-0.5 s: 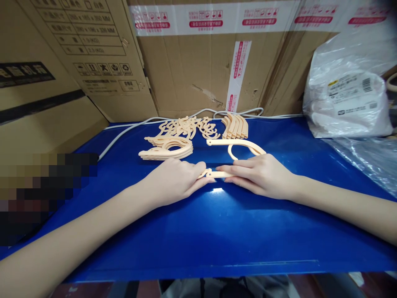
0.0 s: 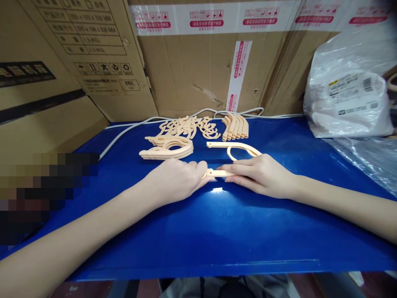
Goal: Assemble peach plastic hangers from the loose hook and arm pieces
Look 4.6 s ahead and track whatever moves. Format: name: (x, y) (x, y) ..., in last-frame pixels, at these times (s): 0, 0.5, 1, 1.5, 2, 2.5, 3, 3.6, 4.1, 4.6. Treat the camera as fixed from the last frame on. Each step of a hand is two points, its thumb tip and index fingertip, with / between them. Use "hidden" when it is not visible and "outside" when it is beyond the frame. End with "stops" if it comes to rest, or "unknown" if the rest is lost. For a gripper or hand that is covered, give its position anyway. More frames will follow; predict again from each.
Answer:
peach U-shaped hanger arm: (249, 149) (249, 152) (248, 155) (249, 152) (250, 150) (249, 148) (247, 161) (251, 163) (257, 178) (256, 179)
peach hanger hook piece: (205, 174) (207, 176) (206, 178) (203, 180) (202, 178) (201, 180) (198, 175) (200, 177) (205, 198) (210, 196)
left hand: (213, 177)/(195, 177) (211, 180)/(195, 180) (211, 179)/(194, 181) (211, 180)/(194, 181) (210, 179)/(193, 182) (210, 182)/(191, 187) (210, 177)/(189, 182) (209, 179)/(190, 184) (210, 204)/(200, 199) (200, 195)/(210, 200)
right hand: (230, 181)/(218, 172) (231, 182)/(218, 174) (230, 182)/(217, 174) (230, 182)/(217, 173) (230, 180)/(219, 171) (230, 181)/(218, 174) (242, 146)/(235, 148) (242, 145)/(240, 132) (237, 151)/(239, 147) (242, 150)/(238, 159)

